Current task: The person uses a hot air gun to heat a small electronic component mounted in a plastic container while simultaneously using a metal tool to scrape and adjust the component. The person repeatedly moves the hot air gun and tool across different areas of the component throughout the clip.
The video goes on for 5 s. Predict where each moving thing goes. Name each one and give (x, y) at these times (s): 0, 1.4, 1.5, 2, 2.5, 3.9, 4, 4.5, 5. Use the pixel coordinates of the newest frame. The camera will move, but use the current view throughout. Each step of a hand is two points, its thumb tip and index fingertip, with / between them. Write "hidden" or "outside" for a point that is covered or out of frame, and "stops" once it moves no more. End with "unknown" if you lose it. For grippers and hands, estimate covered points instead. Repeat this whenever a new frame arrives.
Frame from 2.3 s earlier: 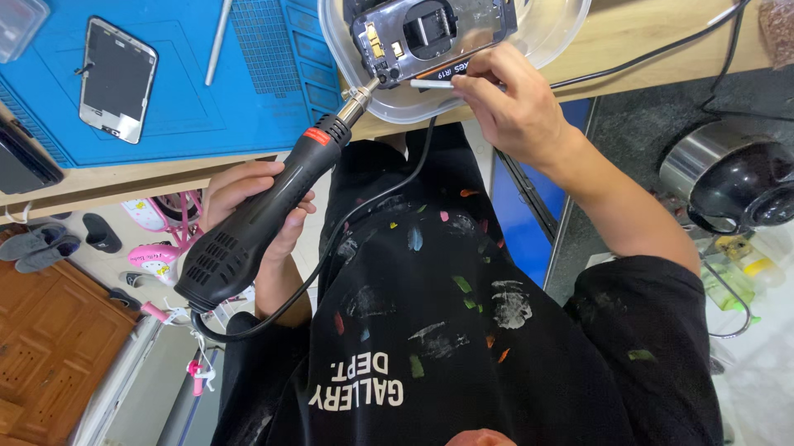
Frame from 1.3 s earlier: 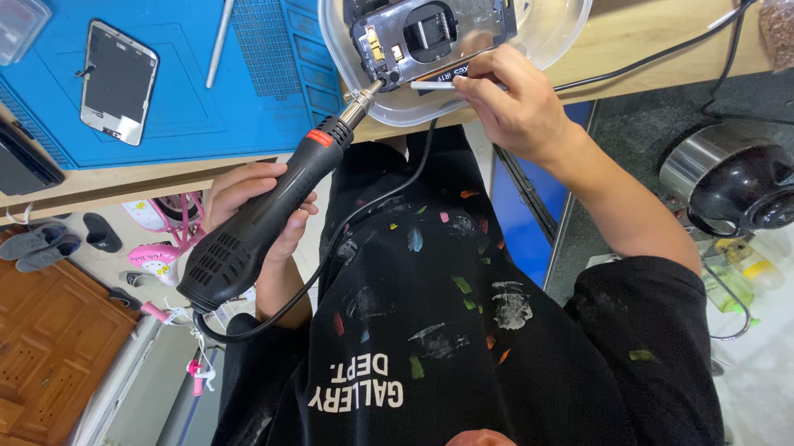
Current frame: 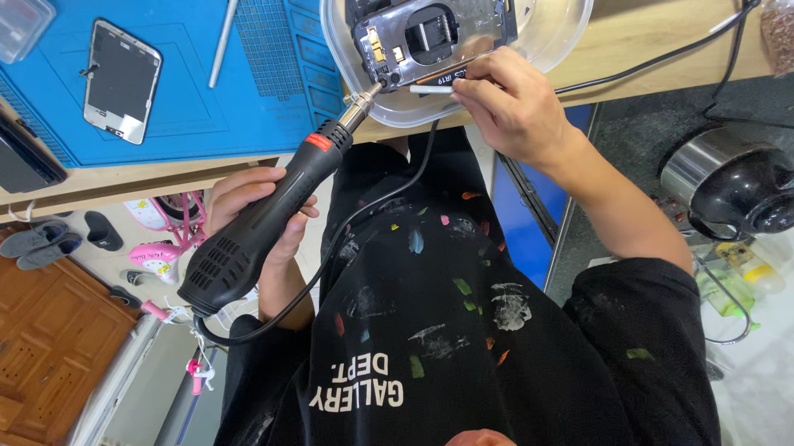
black hot air gun: (270, 211) (263, 212) (263, 211) (263, 210) (253, 208) (264, 210) (266, 205) stops
silver metal scraping knife: (445, 89) (434, 86) (434, 86) (435, 84) (432, 82) (414, 121) (412, 122) (410, 119) (407, 108)
phone body clamped in black repair holder: (432, 35) (428, 30) (429, 30) (429, 28) (427, 26) (427, 47) stops
left hand: (302, 220)/(267, 184) (293, 220)/(252, 185) (293, 220)/(254, 185) (293, 221)/(254, 185) (279, 220)/(237, 185) (288, 216)/(250, 185) (291, 216)/(253, 184) (291, 211)/(253, 178) (286, 211)/(250, 178)
right hand: (455, 96)/(458, 85) (446, 91)/(452, 80) (445, 90)/(451, 79) (447, 88)/(453, 78) (444, 87)/(450, 75) (421, 129)/(430, 126) (415, 134)/(423, 132) (414, 131)/(420, 123) (410, 118)/(416, 109)

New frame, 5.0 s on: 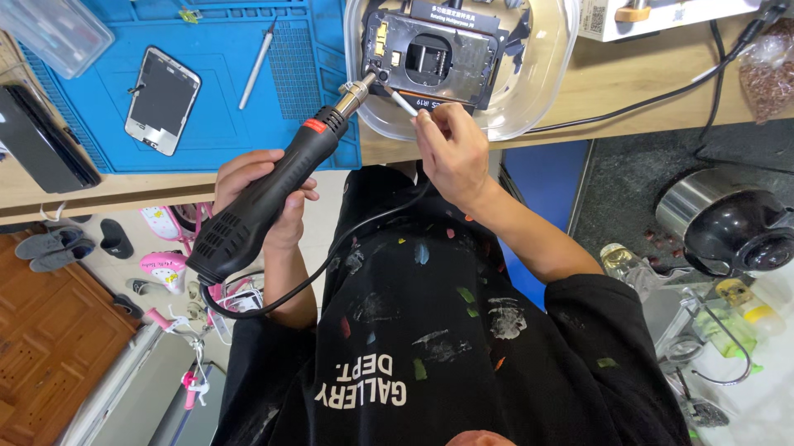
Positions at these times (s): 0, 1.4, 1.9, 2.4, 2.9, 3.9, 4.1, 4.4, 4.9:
silver metal scraping knife: (412, 111) (405, 105) stops
right hand: (414, 121)/(420, 112) (406, 115)/(410, 104) (407, 110)/(415, 105) (404, 113)/(410, 100) (405, 113)/(408, 101) (406, 111)/(409, 94) (417, 119)/(409, 98) (412, 113)/(408, 101) (417, 117)/(415, 104)

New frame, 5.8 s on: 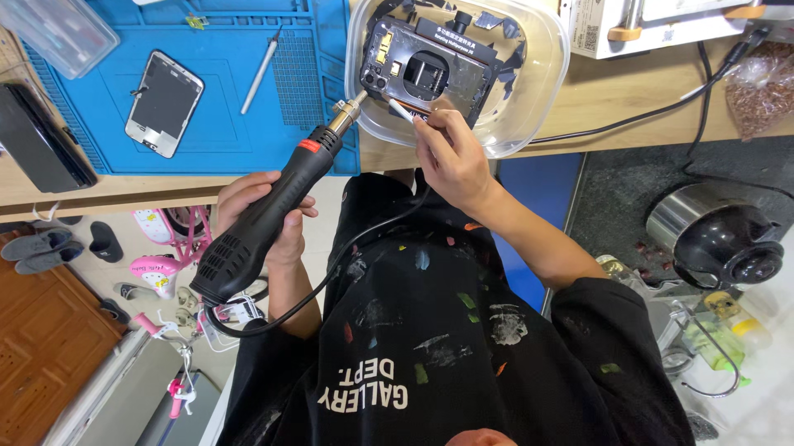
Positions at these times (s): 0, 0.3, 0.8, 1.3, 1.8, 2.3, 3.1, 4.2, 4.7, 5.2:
silver metal scraping knife: (408, 116) (408, 116) (407, 114) (403, 109) (400, 103) (426, 71) (405, 46) (389, 42) stops
phone body clamped in black repair holder: (427, 76) (426, 76) (426, 74) (425, 70) (425, 66) (414, 70) (400, 70) (388, 67) stops
left hand: (294, 212)/(259, 185) (295, 210)/(261, 185) (293, 211)/(260, 185) (296, 212)/(263, 183) (295, 210)/(261, 180) (293, 206)/(266, 180) (282, 207)/(261, 187) (292, 207)/(275, 188) stops
right hand: (420, 132)/(417, 118) (419, 131)/(416, 117) (416, 129)/(413, 114) (414, 125)/(408, 109) (411, 122)/(403, 100) (445, 72)/(437, 64) (429, 53)/(404, 40) (402, 42)/(388, 36) (409, 42)/(377, 37) (405, 37)/(381, 34)

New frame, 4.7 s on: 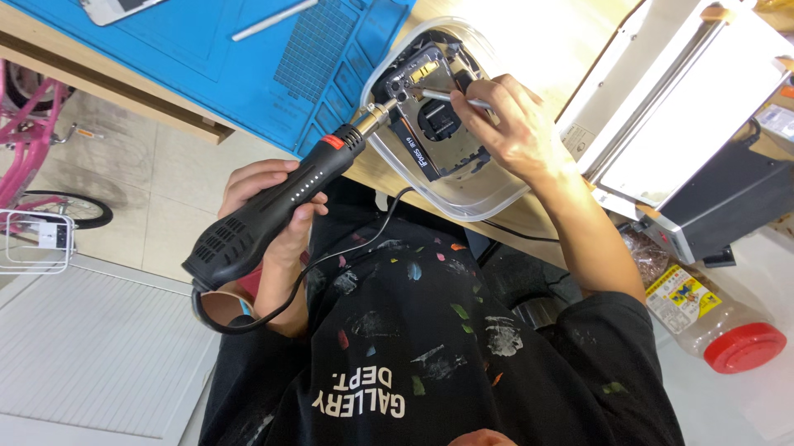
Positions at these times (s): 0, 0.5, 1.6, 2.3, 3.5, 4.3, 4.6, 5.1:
black hot air gun: (283, 197) (281, 197) (280, 202) (282, 202) (278, 216) (280, 218) (277, 214) (272, 205)
silver metal scraping knife: (452, 98) (453, 96) (437, 30) (433, 36) (409, 72) (434, 70) (448, 104) (456, 118)
phone body clamped in black repair holder: (438, 118) (440, 117) (433, 113) (433, 121) (427, 143) (434, 138) (428, 132) (432, 124)
left hand: (310, 204)/(281, 172) (306, 207)/(278, 174) (309, 210)/(280, 178) (310, 207)/(282, 180) (303, 212)/(278, 186) (300, 215)/(276, 188) (299, 213)/(272, 187) (296, 211)/(265, 181)
right hand: (468, 107)/(453, 91) (466, 101)/(454, 89) (465, 38)/(437, 35) (468, 52)/(433, 44) (447, 70)/(412, 75) (447, 71)/(433, 62) (462, 108)/(447, 97) (468, 123)/(471, 115)

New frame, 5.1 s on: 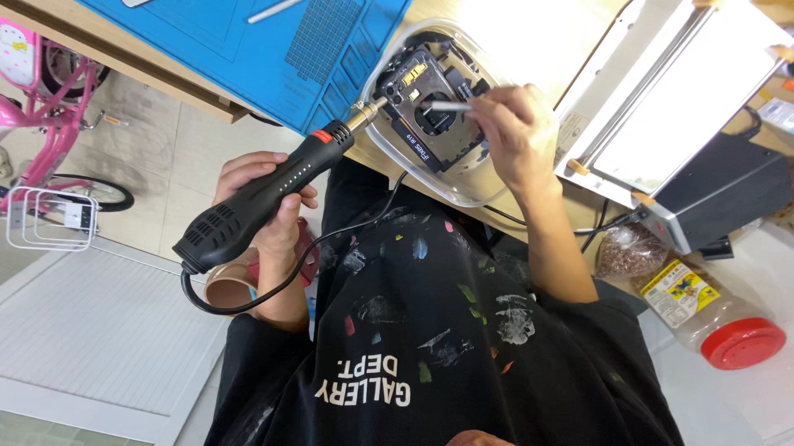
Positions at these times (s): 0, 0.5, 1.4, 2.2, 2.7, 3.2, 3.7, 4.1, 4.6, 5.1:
silver metal scraping knife: (458, 107) (457, 96) (454, 97) (449, 101) (449, 103) (448, 104) (440, 103) stops
right hand: (470, 112)/(473, 104) (465, 104)/(465, 90) (460, 106)/(463, 90) (460, 108)/(453, 93) (460, 109)/(464, 108) (461, 115)/(460, 108) (453, 110)/(453, 105) (449, 111)/(450, 110) (446, 114)/(448, 106) (451, 110)/(451, 107)

